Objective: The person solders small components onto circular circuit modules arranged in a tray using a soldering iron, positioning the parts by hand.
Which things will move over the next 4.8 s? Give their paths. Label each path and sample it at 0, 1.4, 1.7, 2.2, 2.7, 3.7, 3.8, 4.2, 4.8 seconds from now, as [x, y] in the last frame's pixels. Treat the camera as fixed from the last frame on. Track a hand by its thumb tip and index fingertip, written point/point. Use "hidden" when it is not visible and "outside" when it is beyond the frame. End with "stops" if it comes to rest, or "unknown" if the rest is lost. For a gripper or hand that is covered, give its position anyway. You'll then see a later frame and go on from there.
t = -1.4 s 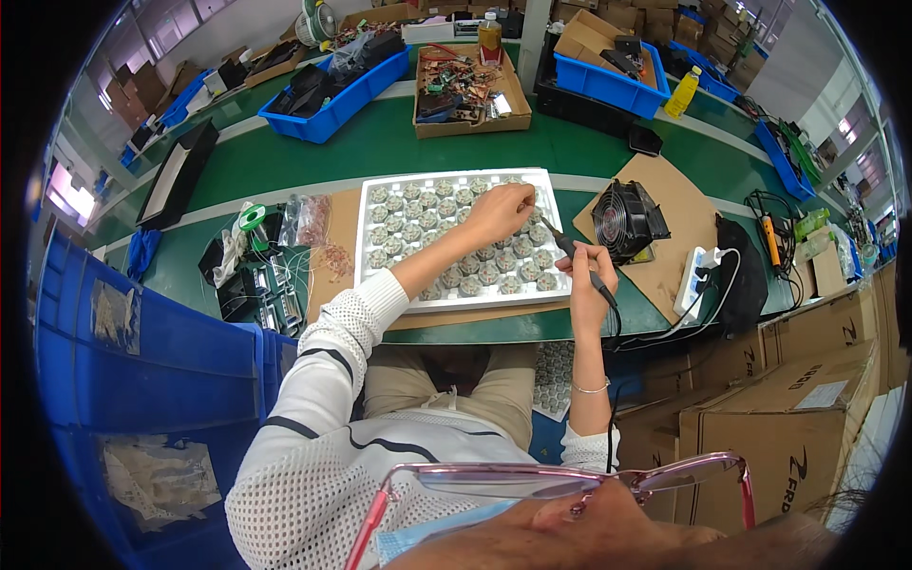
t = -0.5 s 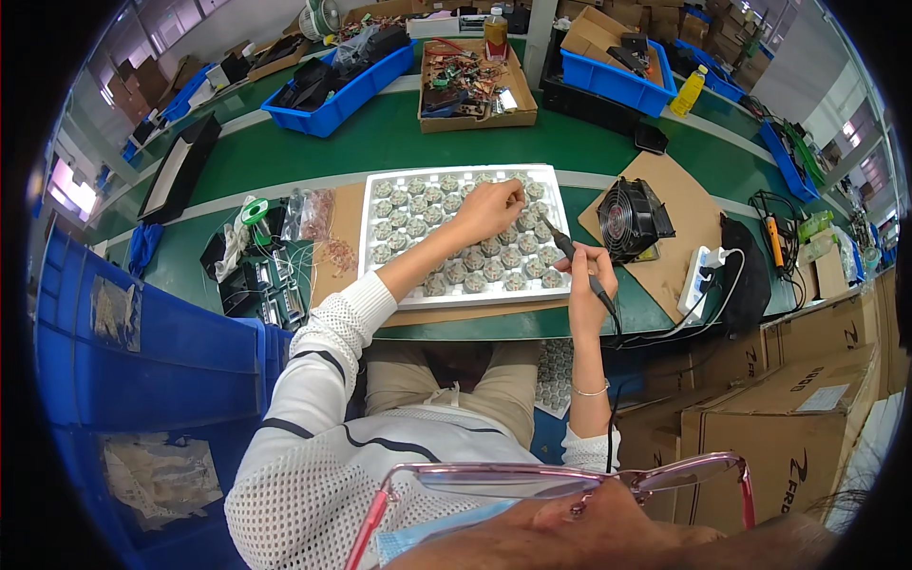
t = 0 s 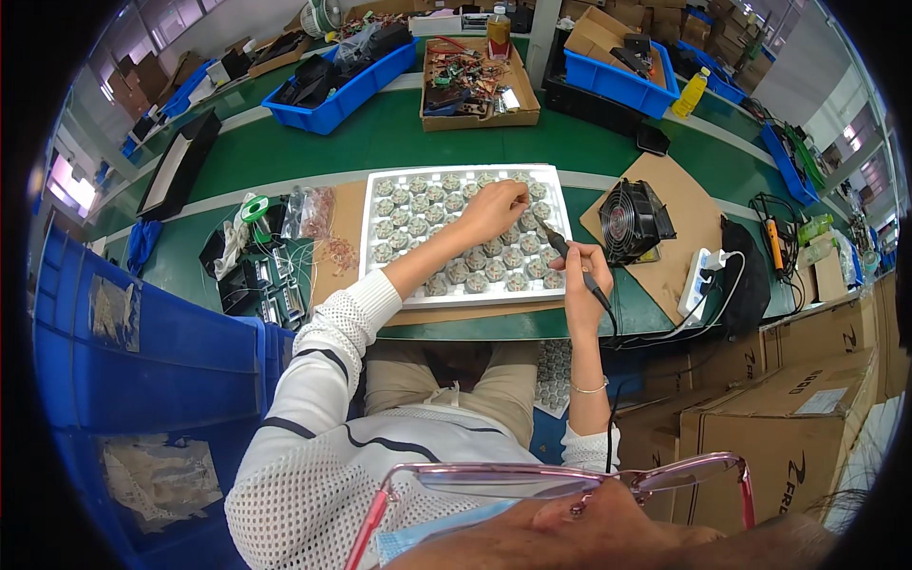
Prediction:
black soldering iron: [574, 261] [572, 270] [579, 268] [557, 254] [550, 243] [559, 259] [559, 259] [558, 257] [579, 273]
left hand: [523, 206]/[520, 203] [526, 219]/[522, 215] [508, 207]/[505, 204] [497, 199]/[492, 196] [495, 193]/[490, 191] [502, 204]/[499, 200] [502, 205]/[499, 200] [506, 208]/[502, 203] [521, 215]/[518, 210]
right hand: [573, 248]/[568, 249] [574, 261]/[567, 260] [581, 256]/[572, 255] [556, 239]/[550, 241] [550, 231]/[544, 232] [561, 245]/[553, 246] [560, 244]/[552, 246] [558, 245]/[552, 246] [583, 262]/[574, 262]

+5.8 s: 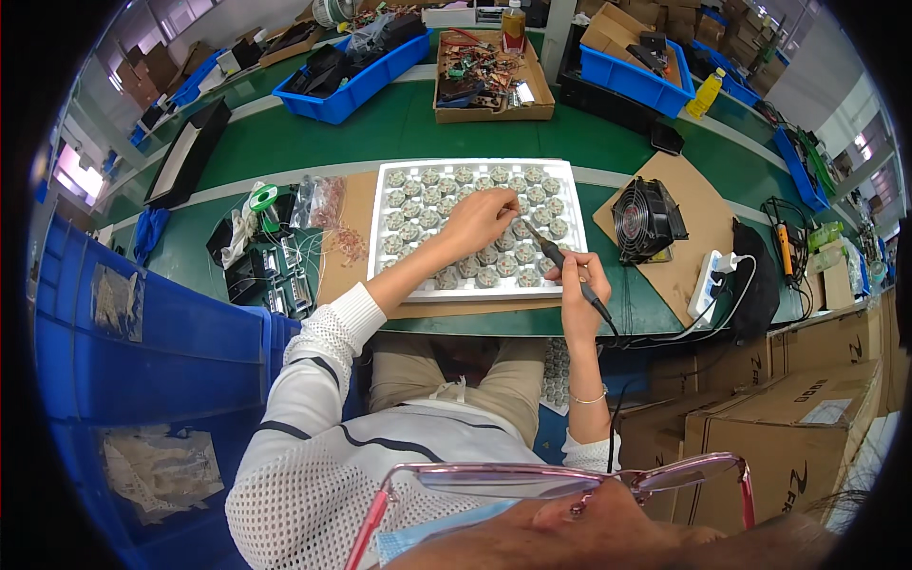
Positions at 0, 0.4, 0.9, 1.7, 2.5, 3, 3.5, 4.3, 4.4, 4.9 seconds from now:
black soldering iron: [567, 268] [577, 270] [572, 280] [577, 283] [572, 294] [582, 300] [578, 303] [586, 307] stops
left hand: [511, 214]/[511, 209] [513, 215]/[512, 211] [516, 225]/[512, 220] [516, 226]/[513, 221] [516, 239]/[514, 234] [514, 241]/[514, 237] [519, 250]/[516, 244] [520, 258]/[518, 250] stops
right hand: [569, 257]/[562, 257] [580, 259]/[571, 258] [576, 271]/[568, 269] [581, 274]/[573, 271] [575, 283]/[568, 280] [587, 289]/[579, 287] [582, 291]/[573, 291] [586, 293]/[583, 299] [586, 294]/[584, 302] [582, 297]/[581, 306]

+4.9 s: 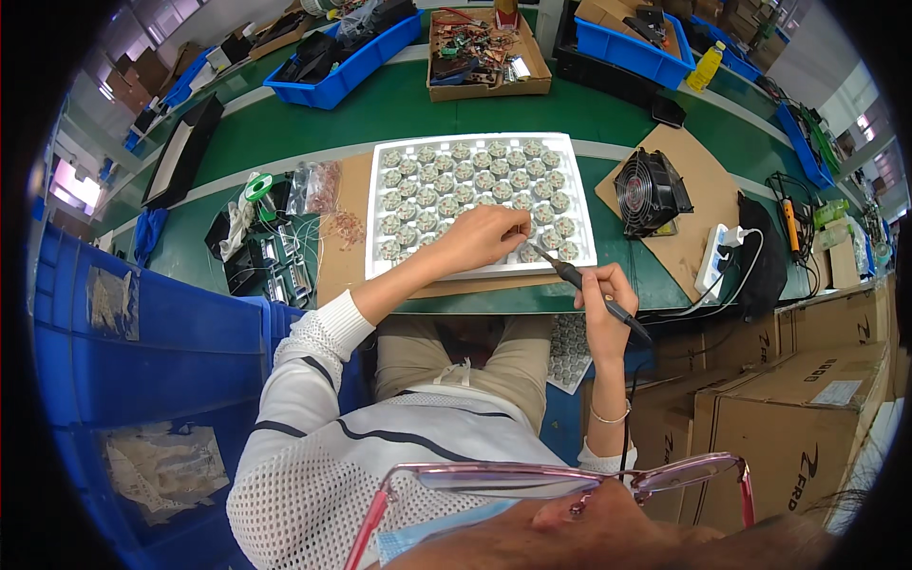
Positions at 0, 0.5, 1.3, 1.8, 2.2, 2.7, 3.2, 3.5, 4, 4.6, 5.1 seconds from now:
black soldering iron: [587, 286] [606, 281] [601, 271] [606, 269] [624, 272] [618, 274] [621, 272] [616, 267] [612, 267] [614, 261] [605, 255]
left hand: [522, 240]/[519, 233] [521, 240]/[520, 235] [527, 251]/[523, 246] [527, 251]/[526, 245] [539, 226]/[539, 221] [547, 236]/[544, 231] [541, 234]/[542, 228] [539, 223]/[539, 216] [544, 226]/[543, 219] [531, 211]/[531, 207] [536, 209]/[534, 204]
right hand: [586, 272]/[586, 282] [610, 260]/[602, 276] [599, 248]/[603, 272] [605, 245]/[603, 267] [627, 249]/[618, 267] [620, 252]/[612, 270] [625, 250]/[616, 268] [618, 245]/[610, 261] [612, 245]/[606, 262] [619, 242]/[609, 257] [603, 235]/[597, 249]

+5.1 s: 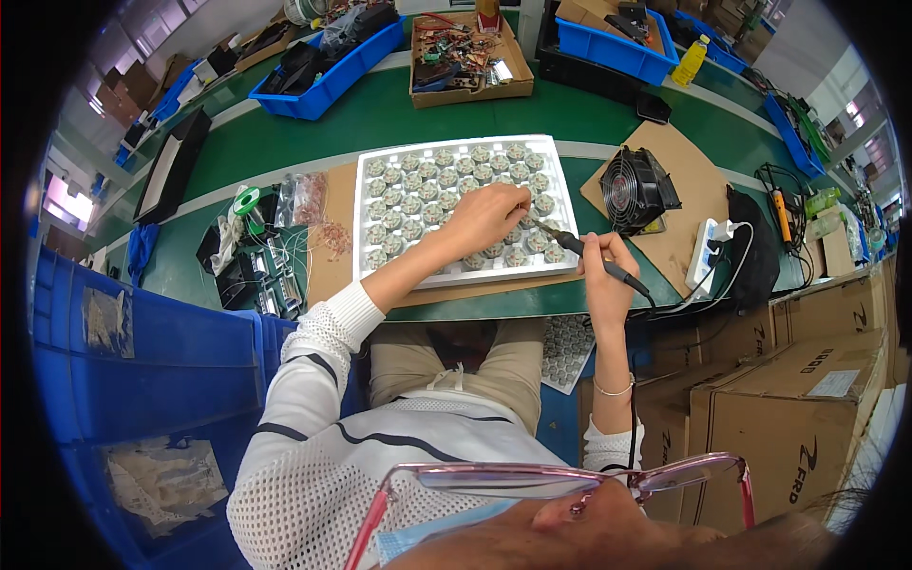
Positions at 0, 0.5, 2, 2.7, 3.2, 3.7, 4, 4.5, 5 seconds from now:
black soldering iron: [591, 255] [593, 256] [589, 252] [584, 255] [596, 237] [595, 233] [594, 233] [598, 240] [600, 247]
left hand: [521, 212]/[519, 207] [522, 216]/[520, 214] [519, 201]/[518, 194] [522, 203]/[520, 199] [522, 187]/[521, 183] [530, 185]/[530, 181] [531, 187]/[532, 183] [531, 193]/[531, 190] [538, 198]/[535, 192]
right hand: [588, 235]/[583, 250] [592, 237]/[587, 250] [589, 236]/[581, 237] [584, 238]/[576, 240] [599, 226]/[593, 226] [595, 219]/[589, 221] [593, 220]/[588, 222] [602, 229]/[596, 230] [601, 234]/[595, 235]

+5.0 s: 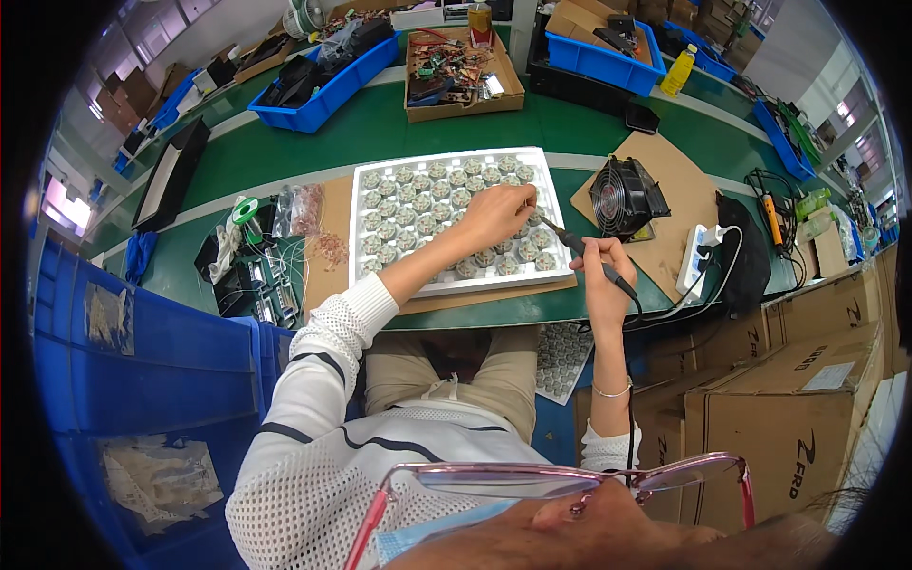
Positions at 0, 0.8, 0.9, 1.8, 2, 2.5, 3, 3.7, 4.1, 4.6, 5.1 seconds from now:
black soldering iron: [590, 255] [593, 269] [592, 269] [596, 280] [597, 288] [595, 284] [605, 293] [599, 294] [599, 294] [614, 291] [614, 284]
left hand: [529, 209]/[526, 203] [525, 218]/[524, 213] [527, 220]/[526, 214] [530, 226]/[528, 225] [533, 230]/[529, 226] [538, 236]/[535, 232] [533, 241]/[534, 237] [537, 247]/[535, 242] [542, 249]/[539, 243] [542, 252]/[539, 246] [545, 260]/[542, 254]
right hand: [590, 242]/[585, 244] [598, 258]/[592, 259] [598, 258]/[590, 260] [602, 269]/[595, 269] [603, 275]/[595, 277] [599, 273]/[592, 273] [613, 283]/[604, 285] [606, 282]/[598, 286] [608, 282]/[600, 286] [617, 275]/[615, 285] [614, 266]/[611, 280]

